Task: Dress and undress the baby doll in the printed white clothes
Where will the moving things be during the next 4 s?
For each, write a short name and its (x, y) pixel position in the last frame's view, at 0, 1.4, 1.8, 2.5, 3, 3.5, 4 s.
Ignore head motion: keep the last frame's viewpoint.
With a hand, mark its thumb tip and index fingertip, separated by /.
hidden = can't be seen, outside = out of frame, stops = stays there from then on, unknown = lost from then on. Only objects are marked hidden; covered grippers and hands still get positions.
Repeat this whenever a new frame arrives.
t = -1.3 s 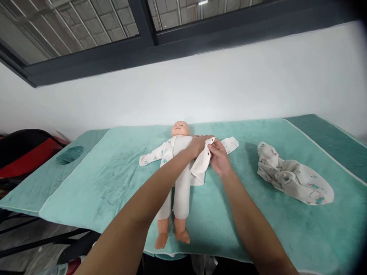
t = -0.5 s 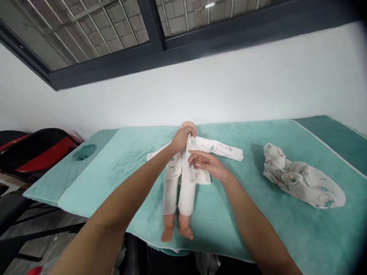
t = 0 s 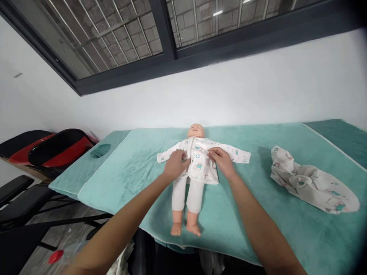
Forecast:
white printed baby shirt: (198, 159) (190, 161) (188, 159) (189, 159) (192, 159) (194, 159) (191, 161)
left hand: (188, 158)/(186, 157) (177, 177)/(178, 175) (172, 170)/(175, 174) (162, 155)/(164, 148) (162, 169)/(165, 162) (175, 177)/(178, 170) (179, 179)/(181, 171)
right hand: (210, 152)/(208, 153) (200, 182)/(197, 182) (195, 162)/(195, 152) (189, 157)/(189, 146) (213, 180)/(216, 175) (211, 185)/(214, 191) (202, 188)/(205, 175)

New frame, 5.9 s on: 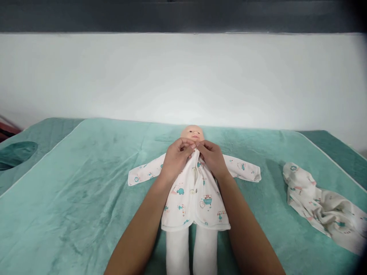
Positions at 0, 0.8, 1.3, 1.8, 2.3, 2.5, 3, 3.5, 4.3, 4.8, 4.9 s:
left hand: (195, 146)/(194, 145) (194, 146)/(197, 146) (193, 148)/(195, 145) (193, 153)/(191, 146) (191, 154)/(191, 146) (191, 151)/(191, 147) (190, 148)/(192, 149) (189, 174)/(188, 180) (197, 165)/(196, 169) (198, 164)/(197, 166) (198, 164)/(196, 166)
right hand: (196, 144)/(198, 152) (191, 154)/(195, 153) (192, 156)/(197, 150) (193, 155)/(196, 151) (193, 149)/(196, 151) (194, 148)/(196, 151) (192, 149)/(194, 151) (195, 178)/(207, 185) (199, 166)/(201, 179) (198, 172)/(197, 175) (196, 174)/(197, 173)

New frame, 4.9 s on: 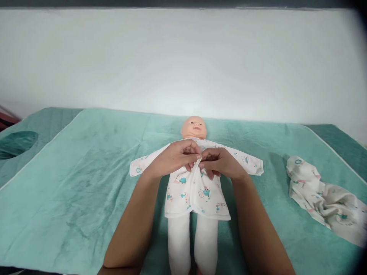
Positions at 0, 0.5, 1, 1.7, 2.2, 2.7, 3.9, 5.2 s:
left hand: (202, 155)/(199, 157) (196, 159)/(199, 155) (194, 159)/(197, 152) (187, 189)/(188, 190) (194, 184)/(186, 190) (199, 188)/(195, 191) (202, 184)/(196, 186) (185, 220)/(189, 210)
right hand: (199, 165)/(199, 165) (196, 163)/(200, 160) (198, 159)/(201, 159) (192, 183)/(207, 192) (204, 183)/(210, 191) (204, 182)/(210, 191) (196, 184)/(204, 180) (203, 212)/(208, 215)

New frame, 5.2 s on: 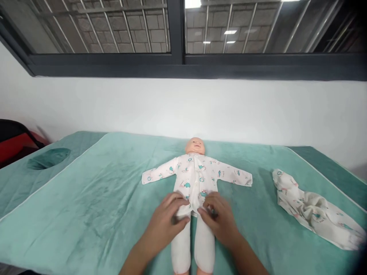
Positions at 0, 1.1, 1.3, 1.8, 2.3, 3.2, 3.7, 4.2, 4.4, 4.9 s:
left hand: (187, 213)/(190, 206) (185, 191)/(190, 187) (187, 190)/(192, 183) (190, 191)/(198, 188) (187, 192)/(195, 191) (188, 177)/(192, 173) (194, 174)/(195, 174) (194, 178)/(193, 179) (193, 177)/(193, 177) (195, 176)/(194, 175)
right hand: (201, 207)/(206, 209) (192, 200)/(195, 196) (193, 196)/(194, 199) (201, 189)/(198, 193) (199, 185)/(197, 188) (194, 179)/(198, 178) (197, 182)/(197, 183) (197, 188)/(195, 188) (197, 189)/(194, 188) (201, 181)/(201, 178)

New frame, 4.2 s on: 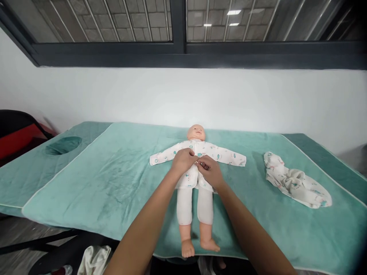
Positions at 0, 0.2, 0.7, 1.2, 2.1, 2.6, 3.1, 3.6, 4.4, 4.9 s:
white printed baby shirt: (196, 164) (196, 164) (197, 164) (196, 165) (200, 164) (202, 164) (198, 164) (198, 166) (200, 165) (213, 162)
left hand: (195, 158)/(194, 158) (194, 156)/(194, 156) (196, 155)/(195, 155) (196, 156)/(194, 157) (198, 154)/(196, 154) (192, 147)/(192, 143) (197, 141)/(197, 142) (199, 143)/(198, 144) (200, 143)/(200, 143) (164, 145)/(166, 140)
right hand: (198, 165)/(196, 165) (198, 165)/(195, 165) (201, 159)/(201, 158) (199, 155)/(200, 159) (208, 149)/(207, 153) (210, 145)/(210, 148) (203, 144)/(199, 143) (202, 141)/(201, 145) (203, 142)/(204, 146) (238, 136)/(236, 138)

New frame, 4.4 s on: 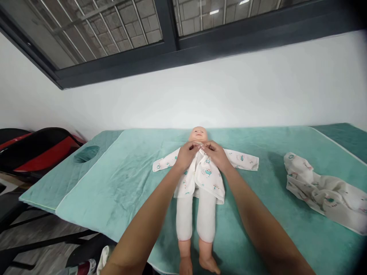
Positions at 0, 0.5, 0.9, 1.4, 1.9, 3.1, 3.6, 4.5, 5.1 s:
white printed baby shirt: (202, 172) (217, 168) (215, 166) (215, 174) stops
white printed baby pants: (326, 194) (326, 194) (326, 194) (317, 190) (229, 198) (166, 266) outside (173, 243) (186, 229)
left hand: (199, 147)/(201, 147) (163, 152)/(165, 146) (178, 174)/(182, 165) (194, 190)/(199, 181) (233, 199)/(228, 171) (178, 217)/(182, 183) (158, 226)/(172, 202) (171, 197)/(176, 183) (174, 218)/(186, 193)
right hand: (203, 147)/(204, 150) (245, 136)/(244, 138) (231, 172)/(220, 162) (320, 202)/(328, 205) (280, 210)/(248, 146) (188, 210)/(181, 207) (185, 219)/(186, 201) (170, 256)/(177, 234) (196, 206)/(190, 196)

